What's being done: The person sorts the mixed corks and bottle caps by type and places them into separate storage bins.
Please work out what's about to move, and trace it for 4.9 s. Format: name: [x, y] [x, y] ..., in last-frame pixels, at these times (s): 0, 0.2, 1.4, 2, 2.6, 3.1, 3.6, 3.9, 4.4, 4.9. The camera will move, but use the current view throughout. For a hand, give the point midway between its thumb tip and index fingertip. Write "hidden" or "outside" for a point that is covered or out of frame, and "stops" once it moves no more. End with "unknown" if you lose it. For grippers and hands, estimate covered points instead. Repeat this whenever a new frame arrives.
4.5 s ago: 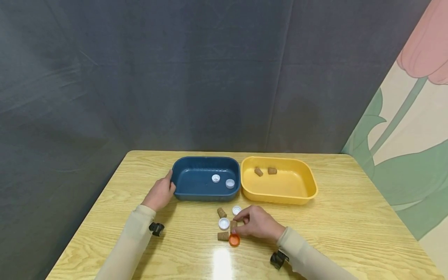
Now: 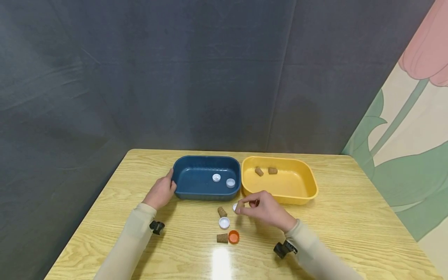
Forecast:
brown cork: [239, 207] [245, 198] [268, 161] [267, 161] [266, 164] [265, 173] stops
right hand: [242, 211] [248, 201] [271, 162] [271, 162] [270, 164] [270, 163] [258, 174] [253, 191] [242, 223] [238, 235]

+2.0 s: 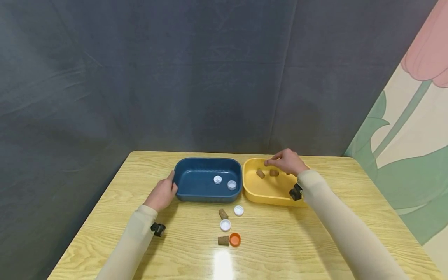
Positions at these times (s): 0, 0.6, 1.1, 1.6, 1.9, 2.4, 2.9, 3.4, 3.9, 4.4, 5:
brown cork: [268, 163] [267, 166] [266, 175] stops
orange bottle cap: [235, 240] [235, 240] [235, 240] [235, 240] [235, 240] [235, 240] [235, 240] [235, 240] [234, 238] [234, 237] [236, 224]
right hand: [272, 164] [271, 166] [272, 165] [260, 176] [254, 193] [244, 225] [239, 237] [237, 240] [238, 241] [238, 241] [239, 227]

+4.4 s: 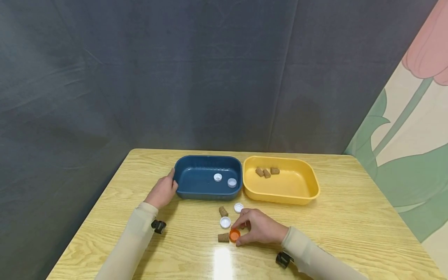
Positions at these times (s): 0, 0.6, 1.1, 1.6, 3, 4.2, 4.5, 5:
orange bottle cap: [234, 235] [236, 222] [233, 197] [224, 176] [211, 172] [212, 185] stops
right hand: [238, 239] [239, 225] [237, 199] [228, 179] [217, 173] [221, 196] [226, 223] [228, 237]

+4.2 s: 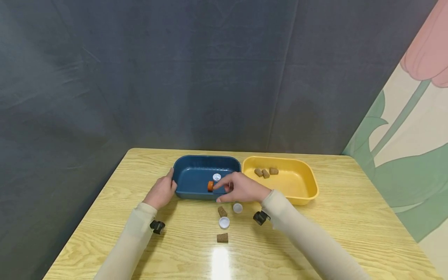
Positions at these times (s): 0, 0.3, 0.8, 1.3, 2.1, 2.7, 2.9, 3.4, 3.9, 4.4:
brown cork: [223, 238] [223, 238] [223, 238] [223, 238] [223, 239] [227, 228] [233, 218] [251, 185] [260, 168] [261, 165]
right hand: [220, 196] [225, 223] [227, 237] [227, 240] [229, 241] [233, 231] [239, 221] [257, 190] [266, 172] [267, 167]

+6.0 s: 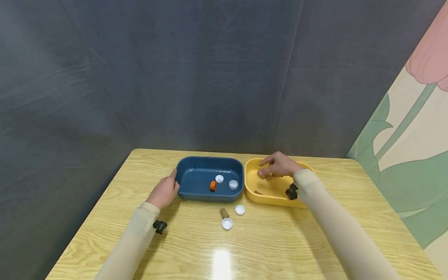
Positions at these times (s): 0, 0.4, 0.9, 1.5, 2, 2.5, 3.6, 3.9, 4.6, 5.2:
white bottle cap: [227, 224] [227, 224] [227, 224] [227, 224] [227, 224] [228, 224] [226, 221] [225, 217] [223, 195] [220, 176]
right hand: [264, 170] [255, 179] [238, 205] [228, 226] [229, 227] [230, 228] [229, 225] [229, 221] [226, 200] [223, 179]

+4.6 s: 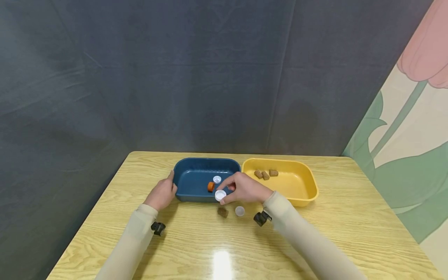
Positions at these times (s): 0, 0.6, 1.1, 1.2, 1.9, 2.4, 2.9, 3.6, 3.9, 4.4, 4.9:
white bottle cap: [221, 195] [217, 177] [214, 175] [214, 176] [218, 178] stops
right hand: [223, 200] [220, 179] [218, 178] [217, 178] [218, 177] [221, 182] [228, 205] [228, 217] stops

